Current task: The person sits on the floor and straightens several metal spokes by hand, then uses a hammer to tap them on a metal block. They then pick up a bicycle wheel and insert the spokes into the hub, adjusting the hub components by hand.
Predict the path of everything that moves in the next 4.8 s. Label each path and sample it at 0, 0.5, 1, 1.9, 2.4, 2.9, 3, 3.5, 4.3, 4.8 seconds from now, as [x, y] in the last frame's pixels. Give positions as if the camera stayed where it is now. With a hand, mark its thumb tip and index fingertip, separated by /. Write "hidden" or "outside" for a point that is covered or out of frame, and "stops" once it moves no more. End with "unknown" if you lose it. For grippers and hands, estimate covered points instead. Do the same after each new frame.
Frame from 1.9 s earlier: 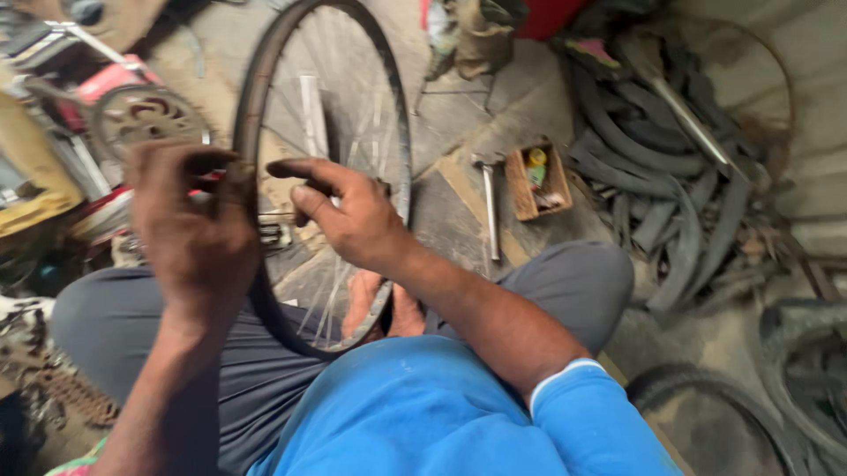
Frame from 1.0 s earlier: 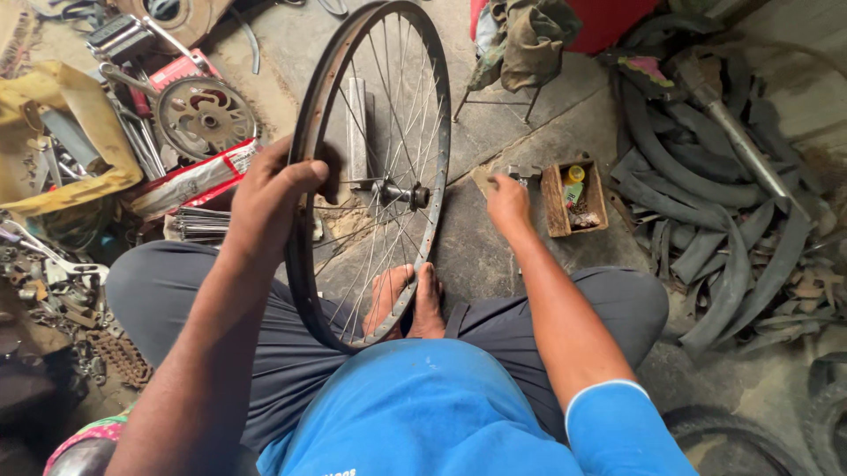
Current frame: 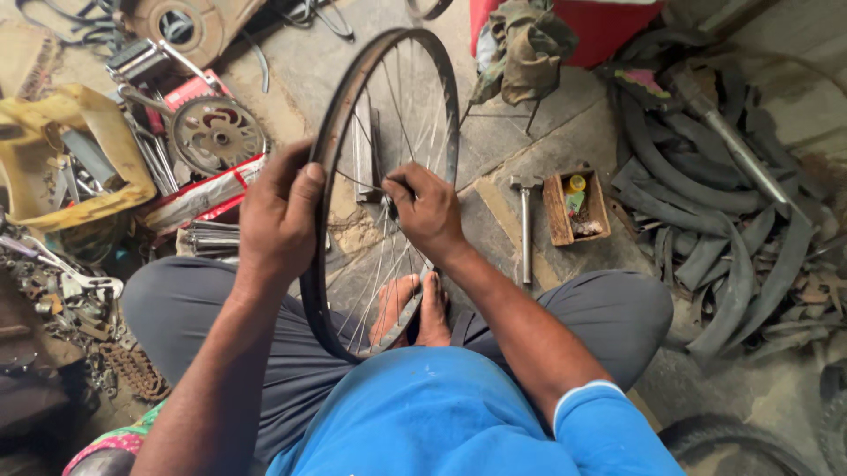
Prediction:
black-rimmed spoked bicycle wheel: [381, 194] [374, 192] [365, 188] [359, 189] [382, 191] [366, 190] [366, 190] [369, 190] [369, 206] [367, 212]
round metal spoke wrench: [405, 189] [412, 175] [425, 188] [444, 206] [394, 190] [354, 180] [345, 185] [326, 175] [337, 180] [340, 184]
left hand: [315, 164]/[317, 141] [290, 157]/[317, 179] [304, 158]/[310, 145] [289, 113]/[309, 92] [296, 180]/[330, 176] [294, 157]/[300, 137] [297, 158]/[302, 139] [301, 155]/[304, 134] [299, 159]/[302, 168] [308, 159]/[313, 164]
right hand: [387, 180]/[394, 181] [402, 169]/[401, 161] [417, 214]/[415, 202] [437, 202]/[435, 187] [387, 213]/[398, 192] [343, 201]/[355, 178] [335, 204]/[348, 182] [314, 192]/[327, 175] [337, 163]/[329, 179] [341, 153]/[340, 186]

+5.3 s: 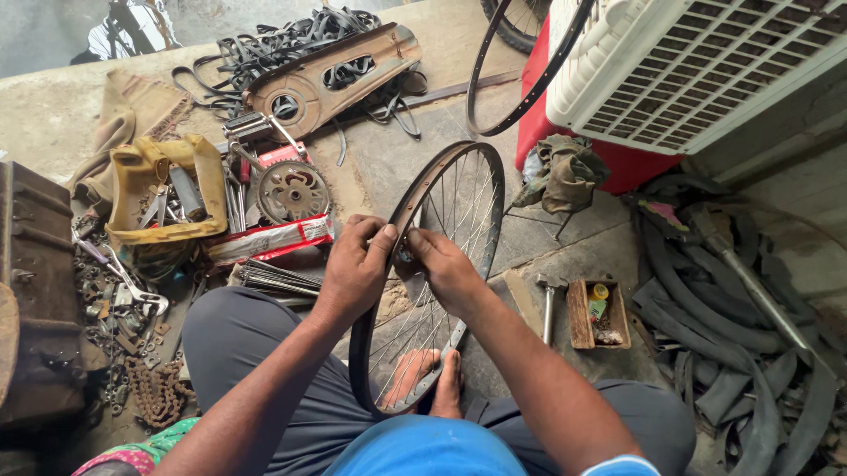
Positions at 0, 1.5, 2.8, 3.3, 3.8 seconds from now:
black-rimmed spoked bicycle wheel: [427, 278] [423, 267] [408, 261] stops
round metal spoke wrench: [406, 254] [490, 219] [440, 243] [417, 234] [418, 235]
left hand: [389, 229]/[387, 232] [372, 242]/[374, 233] [347, 199]/[361, 193] [359, 200]/[371, 193] [360, 201]/[372, 198]
right hand: [413, 232]/[394, 244] [489, 231]/[495, 225] [438, 257]/[442, 229] [412, 247]/[420, 219] [413, 247]/[422, 220]

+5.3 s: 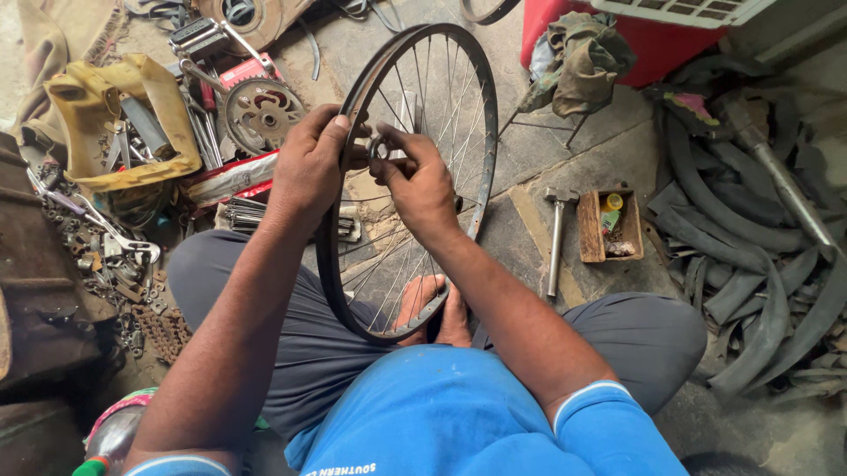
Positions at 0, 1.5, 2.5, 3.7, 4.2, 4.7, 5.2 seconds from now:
black-rimmed spoked bicycle wheel: [408, 184] [410, 195] [431, 227] [416, 211] [417, 211] [423, 208] [428, 204]
round metal spoke wrench: [380, 148] [374, 133] [426, 184] [404, 179] [402, 178] [392, 181] [421, 138]
left hand: [342, 117]/[359, 122] [347, 120]/[353, 112] [391, 180]/[396, 154] [374, 154]/[371, 157] [369, 153]/[371, 125] [367, 166]/[368, 140] [373, 147]/[382, 115]
right hand: [379, 162]/[384, 127] [367, 138]/[379, 123] [433, 151]/[420, 177] [388, 181]/[406, 151] [409, 150]/[391, 168] [391, 176]/[392, 170] [407, 152]/[425, 141]

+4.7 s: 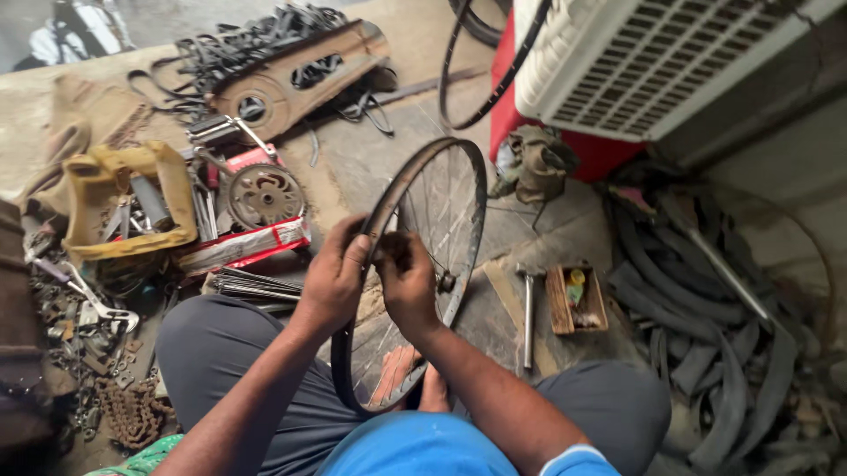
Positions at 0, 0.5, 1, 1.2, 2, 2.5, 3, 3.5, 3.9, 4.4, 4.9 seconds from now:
round metal spoke wrench: [383, 254] [409, 218] [391, 217] [392, 219] [400, 220] [394, 218] [406, 221] stops
left hand: [362, 240]/[363, 219] [370, 224]/[378, 200] [369, 224]/[375, 199] [368, 224]/[375, 199] [376, 228]/[382, 203] [371, 223]/[371, 196] [381, 217]/[385, 174] [382, 213]/[372, 196] [392, 214]/[396, 185] [384, 214]/[381, 184] [388, 212]/[381, 186]
right hand: [381, 250]/[383, 244] [397, 230]/[412, 221] [386, 224]/[395, 221] [382, 227]/[394, 222] [400, 202]/[392, 215] [399, 198]/[384, 201] [413, 197]/[402, 215] [387, 231]/[408, 208] [418, 204]/[405, 215] [410, 216]/[398, 220] [393, 234]/[407, 202]

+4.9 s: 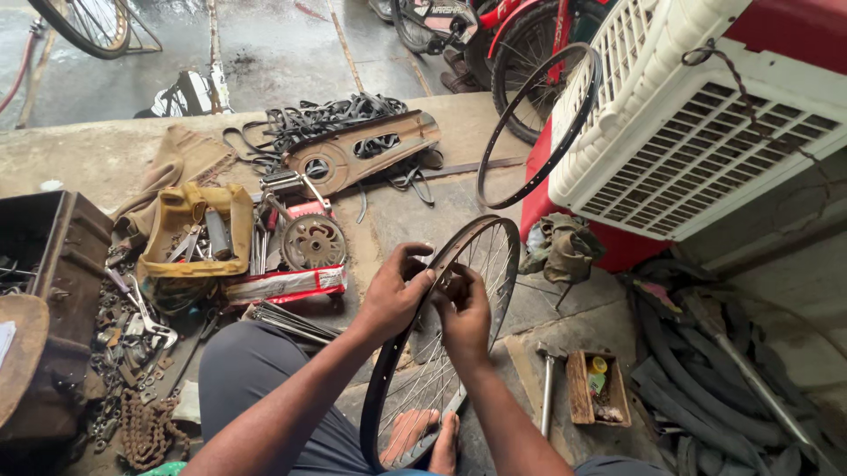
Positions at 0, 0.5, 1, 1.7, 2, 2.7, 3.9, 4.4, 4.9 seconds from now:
round metal spoke wrench: [450, 286] [450, 290] [450, 288] [445, 286] [449, 290] [455, 291] [432, 316] [431, 306] [423, 311]
left hand: [432, 272]/[428, 249] [437, 275]/[443, 250] [436, 275]/[440, 250] [431, 275]/[439, 248] [432, 274]/[432, 252] [436, 276]/[434, 253] [418, 302]/[409, 284] [412, 306]/[417, 279] [407, 303]/[408, 274]
right hand: [434, 292]/[449, 266] [462, 274]/[450, 276] [455, 268]/[446, 279] [456, 272]/[442, 276] [462, 278]/[455, 277] [460, 284]/[462, 268] [418, 323]/[432, 301] [430, 297]/[438, 294] [428, 298]/[422, 299]

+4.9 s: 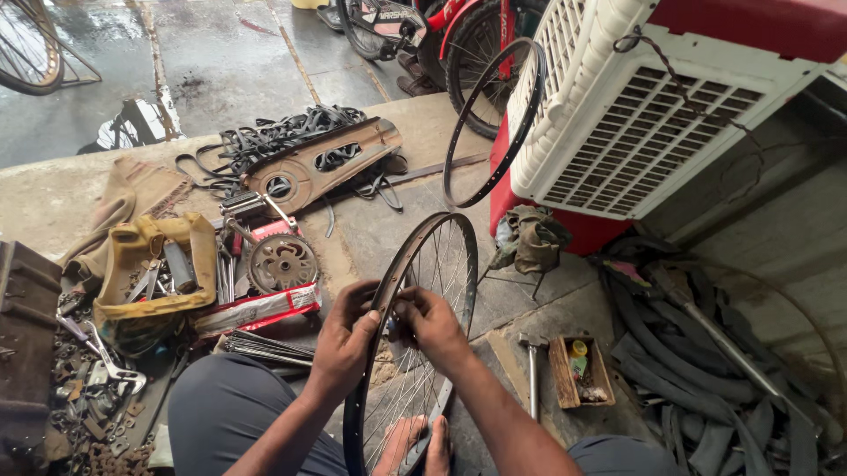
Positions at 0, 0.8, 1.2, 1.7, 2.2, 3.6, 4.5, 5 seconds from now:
left hand: [376, 314]/[375, 284] [384, 315]/[382, 294] [378, 311]/[372, 285] [381, 314]/[378, 303] [391, 315]/[386, 299] [387, 320]/[376, 307] [388, 322]/[379, 300] [387, 313]/[384, 306]
right hand: [399, 305]/[393, 307] [410, 314]/[404, 306] [403, 312]/[396, 312] [394, 333]/[407, 313] [422, 311]/[415, 301] [408, 323]/[404, 313] [414, 320]/[408, 309] [396, 332]/[399, 310]

